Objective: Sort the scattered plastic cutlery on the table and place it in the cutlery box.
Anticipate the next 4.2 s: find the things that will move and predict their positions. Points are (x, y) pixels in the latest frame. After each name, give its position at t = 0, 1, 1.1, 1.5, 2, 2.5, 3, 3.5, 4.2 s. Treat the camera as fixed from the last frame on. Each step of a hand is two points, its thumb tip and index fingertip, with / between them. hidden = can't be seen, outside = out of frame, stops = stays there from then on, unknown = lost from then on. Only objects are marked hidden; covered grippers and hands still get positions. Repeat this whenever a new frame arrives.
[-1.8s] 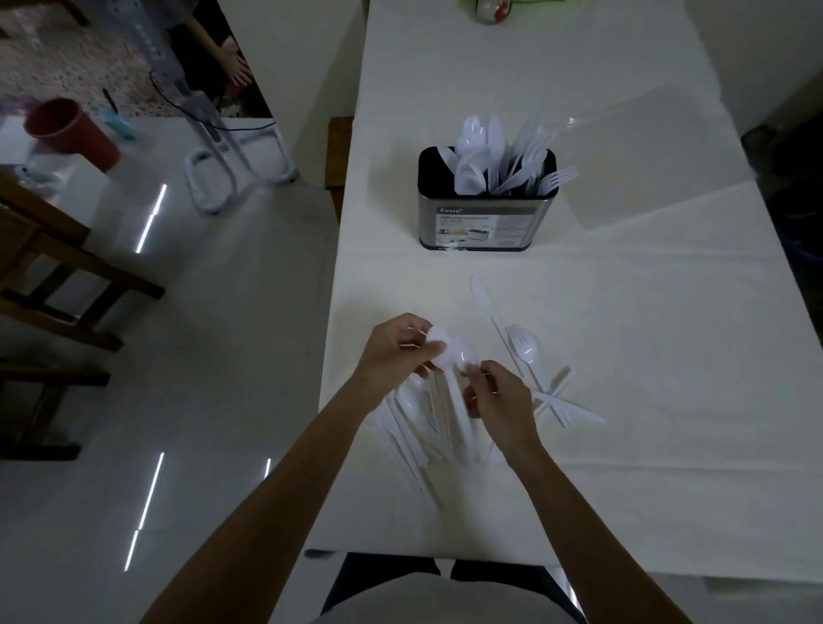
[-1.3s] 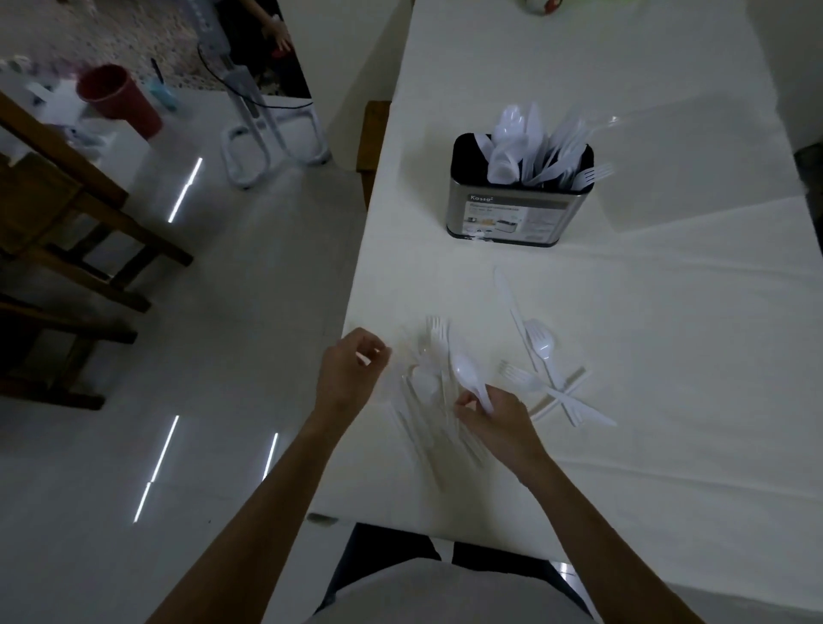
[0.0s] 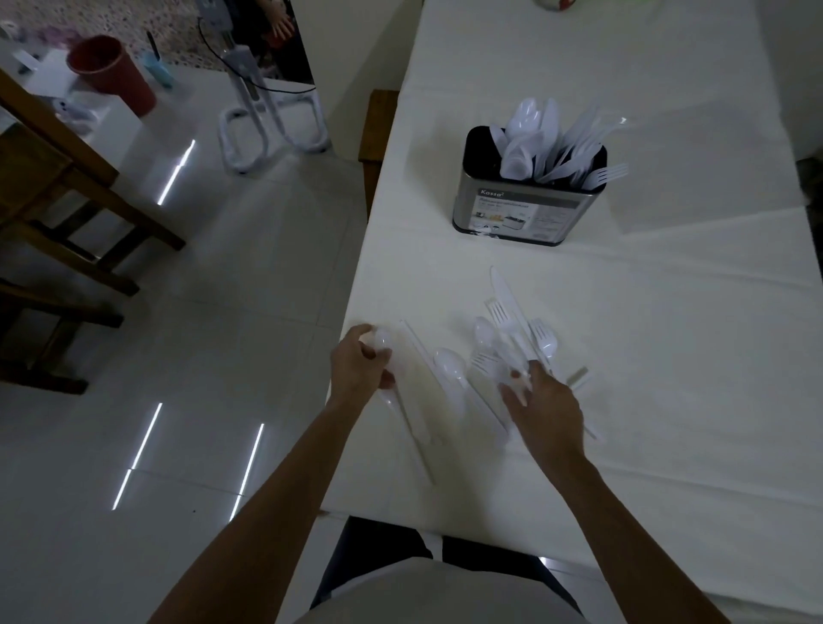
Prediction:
bunch of white plastic spoons: (465, 383) (497, 403) (502, 411) (513, 422) (551, 409) (619, 420) (590, 399) (532, 398) (518, 403)
left hand: (384, 350)/(382, 331) (483, 363)/(484, 357) (484, 369)/(484, 363) (502, 384)/(499, 375) (507, 327)/(491, 327) (487, 322)/(471, 319) (436, 290)/(442, 297) (511, 358)/(505, 356) (513, 351)/(504, 355)
right hand: (498, 381)/(512, 378) (506, 406)/(488, 406) (511, 411)/(490, 417) (526, 402)/(485, 444) (545, 431)/(556, 452) (609, 438)/(618, 457) (574, 422)/(575, 428) (530, 396)/(518, 420) (535, 413)/(508, 431)

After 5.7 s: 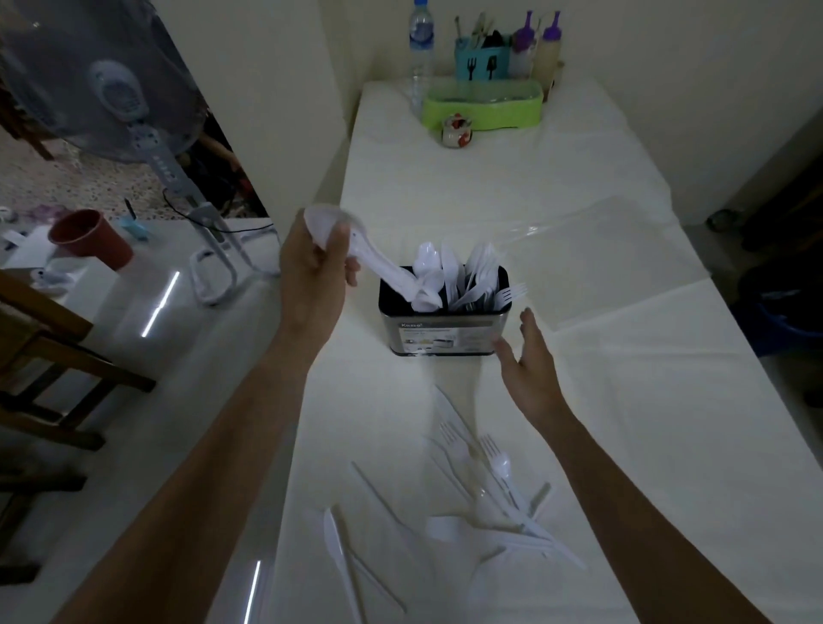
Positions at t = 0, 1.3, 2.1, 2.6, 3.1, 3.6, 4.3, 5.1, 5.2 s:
bunch of white plastic spoons: (366, 253) (434, 243) (437, 285) (429, 294) stops
bunch of white plastic knives: (342, 564) (342, 564) (342, 564) (342, 564) (342, 564) (342, 564) (346, 585) (298, 575) (292, 561)
left hand: (340, 223)/(346, 236) (434, 202)/(434, 201) (439, 273)/(449, 271) (445, 304)/(445, 277) (425, 362)/(415, 313) (303, 546)/(294, 523) (326, 534)/(316, 553) (284, 556)/(283, 544) (277, 544)/(282, 537)
right hand: (494, 337)/(522, 310) (482, 340)/(509, 300) (483, 341)/(511, 301) (482, 344)/(512, 301) (490, 389)/(516, 342) (475, 535)/(471, 508) (457, 470)/(462, 473) (411, 520)/(399, 513) (391, 503)/(391, 494)

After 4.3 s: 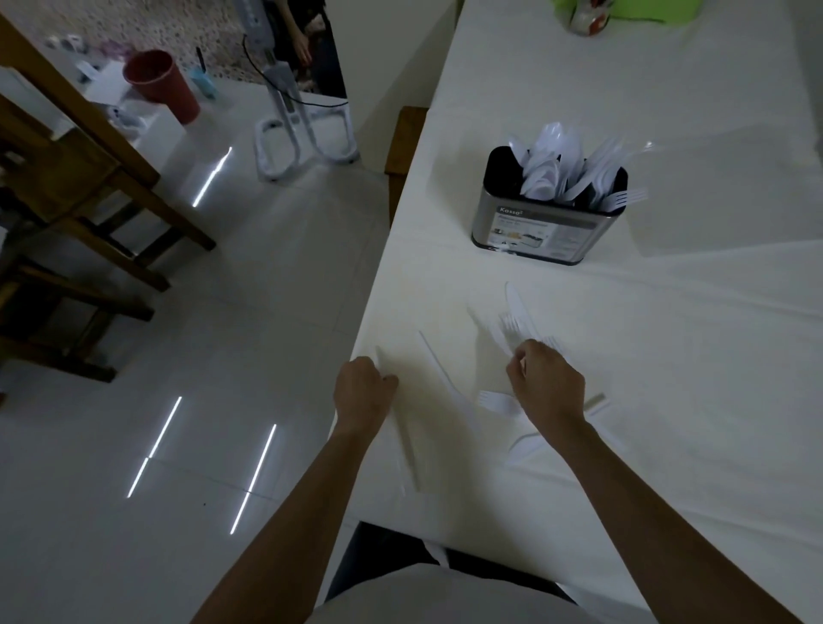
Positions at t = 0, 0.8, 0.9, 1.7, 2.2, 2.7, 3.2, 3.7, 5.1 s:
bunch of white plastic knives: (399, 425) (367, 403) (365, 390) (532, 414) (552, 421) (541, 435) (537, 444) (650, 393) (634, 396)
left hand: (389, 381)/(378, 394) (357, 385)/(356, 376) (355, 372)/(359, 369) (520, 375)/(528, 361) (570, 373)/(576, 373) (505, 358)/(517, 356) (494, 401)/(491, 389) (509, 305)/(509, 296) (497, 287)/(498, 279)
right hand: (521, 355)/(524, 360) (466, 388)/(458, 379) (453, 369)/(455, 362) (541, 409)/(513, 424) (549, 418)/(536, 440) (560, 444)/(549, 418) (547, 454)/(547, 440) (636, 381)/(626, 394) (622, 390)/(616, 400)

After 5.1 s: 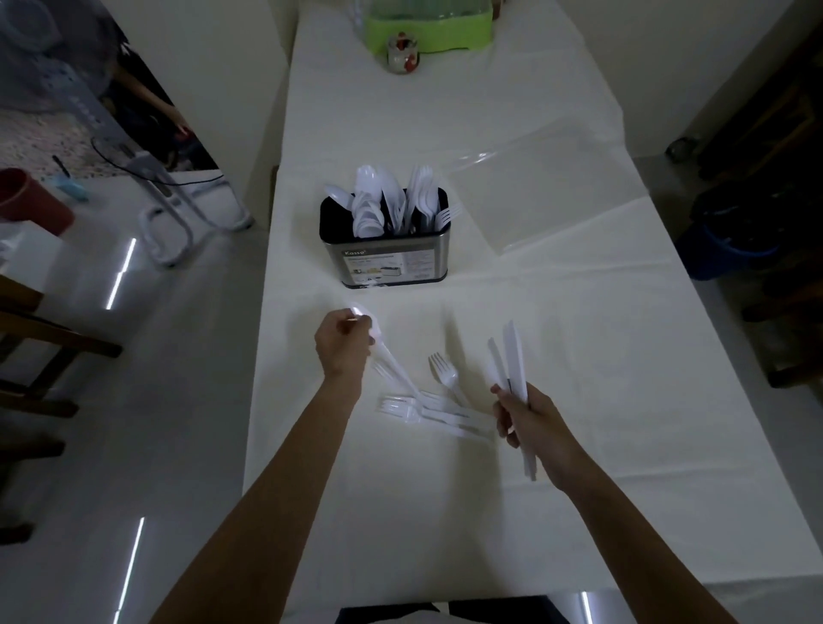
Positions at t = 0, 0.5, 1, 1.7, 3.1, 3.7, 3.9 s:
bunch of white plastic knives: (517, 389) (450, 422) (447, 429) (451, 416) (461, 417) (488, 197) (469, 160)
left hand: (365, 325)/(364, 318) (416, 382)/(414, 378) (420, 391)/(428, 373) (423, 378)/(432, 353) (471, 367)/(469, 354) (320, 258)/(323, 249) (321, 229)/(324, 220)
right hand: (496, 389)/(493, 401) (435, 414)/(429, 438) (428, 417)/(428, 463) (425, 422)/(448, 451) (441, 426)/(454, 449) (457, 198)/(459, 225) (439, 156)/(446, 186)

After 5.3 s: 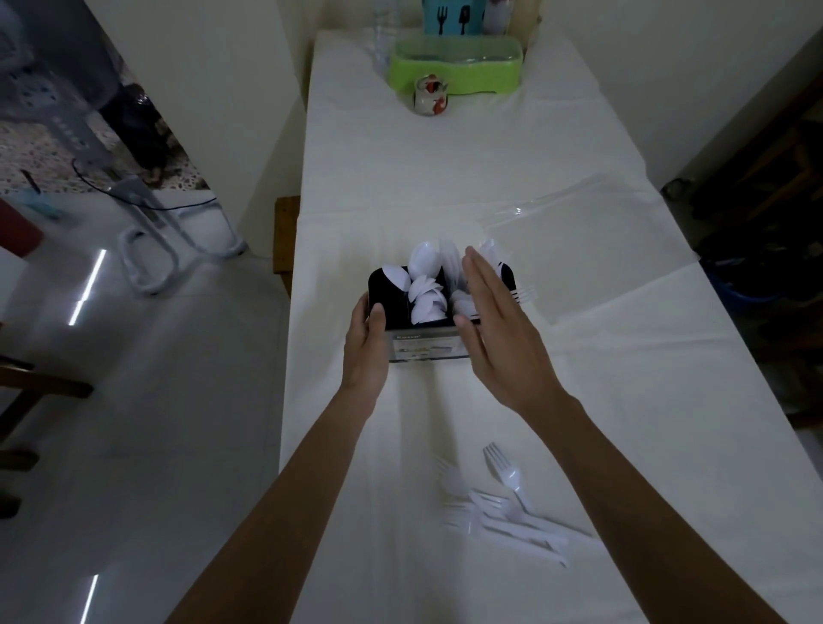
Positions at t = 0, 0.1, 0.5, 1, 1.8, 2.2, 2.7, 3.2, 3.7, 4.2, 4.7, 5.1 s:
bunch of white plastic forks: (504, 515) (504, 515) (504, 515) (504, 515) (498, 525) (499, 525) (564, 552) (587, 542) (537, 505) (574, 512) (598, 564) (607, 564)
left hand: (376, 303)/(375, 286) (377, 302)/(375, 285) (375, 341)/(384, 324) (443, 519)/(456, 564) (466, 492)/(446, 500) (439, 495)/(460, 496) (520, 503)/(516, 488) (501, 489)/(499, 479) (463, 467)/(431, 465) (488, 497)/(480, 492) (545, 507)/(543, 507) (573, 498)/(577, 479)
right hand: (460, 312)/(469, 259) (459, 322)/(467, 269) (494, 362)/(510, 298) (553, 498)/(546, 502) (541, 458)/(546, 462) (553, 467)/(534, 466) (555, 543)/(545, 545) (578, 546)/(586, 571) (530, 525)/(555, 520) (561, 526)/(565, 550) (575, 538)/(604, 603) (566, 576)/(610, 599)

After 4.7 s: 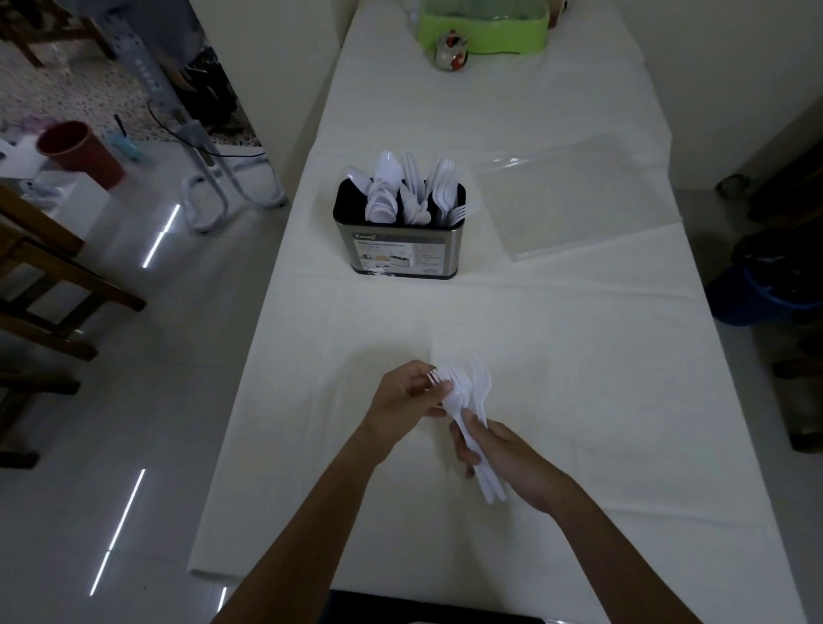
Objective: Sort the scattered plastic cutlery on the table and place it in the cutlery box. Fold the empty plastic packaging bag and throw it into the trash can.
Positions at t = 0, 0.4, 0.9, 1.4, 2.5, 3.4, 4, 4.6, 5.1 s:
bunch of white plastic forks: (473, 425) (476, 420) (461, 403) (466, 409) (469, 179) (446, 206) stops
left hand: (449, 387)/(446, 385) (466, 372)/(478, 363) (458, 370)/(457, 362) (486, 384)/(472, 379) (342, 214)/(349, 208) (343, 216)/(349, 208) (343, 217)/(349, 209) (342, 232)/(341, 220) (467, 355)/(453, 335)
right hand: (463, 406)/(469, 451) (444, 429)/(474, 449) (458, 401)/(444, 427) (447, 421)/(444, 450) (446, 192)/(452, 220) (453, 214)/(480, 172) (430, 216)/(459, 176) (460, 248)/(499, 204) (607, 380)/(632, 328)

